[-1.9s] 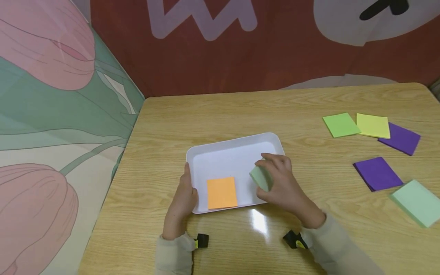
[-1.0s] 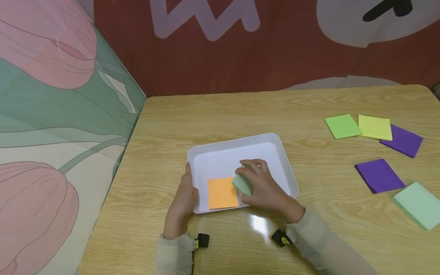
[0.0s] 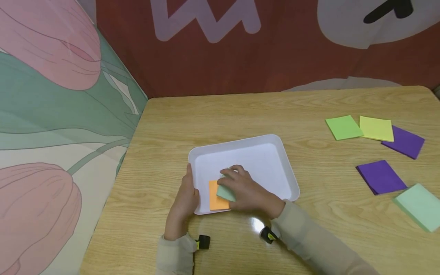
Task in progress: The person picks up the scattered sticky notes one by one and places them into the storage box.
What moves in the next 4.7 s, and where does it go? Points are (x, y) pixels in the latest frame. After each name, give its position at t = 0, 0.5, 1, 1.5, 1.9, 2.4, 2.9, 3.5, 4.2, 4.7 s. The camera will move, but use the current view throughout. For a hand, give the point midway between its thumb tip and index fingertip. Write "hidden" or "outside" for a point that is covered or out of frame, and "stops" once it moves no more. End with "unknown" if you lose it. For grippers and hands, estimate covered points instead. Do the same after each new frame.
right hand: (226, 194) (222, 197) (219, 198) (219, 194) (226, 188) (244, 180) (263, 169) (276, 168) (294, 165) (309, 164)

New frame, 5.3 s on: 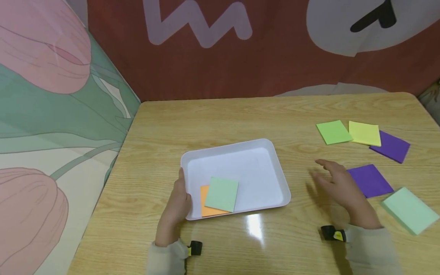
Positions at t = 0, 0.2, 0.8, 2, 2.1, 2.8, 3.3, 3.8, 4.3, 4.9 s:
right hand: (318, 167) (324, 167) (338, 167) (352, 174) (353, 175) unknown

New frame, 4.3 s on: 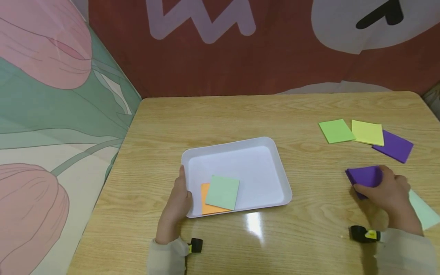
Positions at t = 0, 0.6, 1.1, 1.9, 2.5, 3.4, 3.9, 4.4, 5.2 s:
purple sticky note pad: (366, 178) (364, 180) (364, 181) (356, 174) (350, 172) (320, 168) (306, 166) (289, 167) (265, 173)
right hand: (371, 176) (363, 177) (364, 178) (357, 171) (351, 168) (317, 165) (303, 164) (286, 165) (263, 171)

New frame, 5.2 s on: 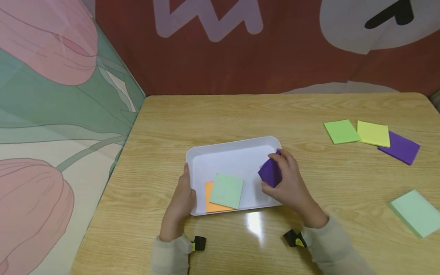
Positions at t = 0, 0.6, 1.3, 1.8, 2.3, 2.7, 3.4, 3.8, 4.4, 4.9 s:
purple sticky note pad: (271, 173) (255, 179) (239, 184) (230, 186) (225, 190) (222, 191) stops
right hand: (268, 171) (253, 178) (236, 185) (229, 185) (225, 189) (220, 191) (214, 191) (234, 181) (266, 166) (282, 164)

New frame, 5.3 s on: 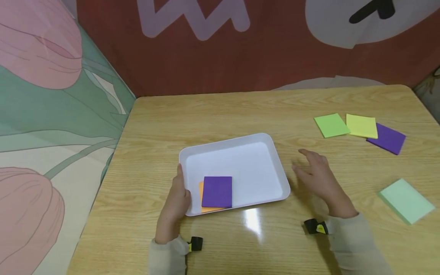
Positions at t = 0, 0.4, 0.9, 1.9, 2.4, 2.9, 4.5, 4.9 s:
larger mint green sticky note pad: (407, 201) (407, 201) (407, 201) (407, 201) (407, 201) (407, 201) (395, 188) (390, 187)
right hand: (298, 158) (314, 157) (334, 160) (378, 175) (387, 181) (397, 191) stops

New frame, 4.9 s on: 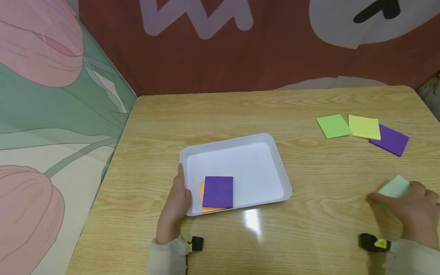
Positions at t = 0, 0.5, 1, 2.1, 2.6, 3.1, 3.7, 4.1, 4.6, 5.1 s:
larger mint green sticky note pad: (397, 189) (380, 183) (367, 179) (334, 174) (322, 172) (309, 170) (295, 169) (287, 172) (283, 175) (276, 178)
right hand: (399, 191) (379, 182) (365, 177) (336, 168) (326, 166) (313, 165) (298, 166) (288, 169) (283, 171) (273, 172)

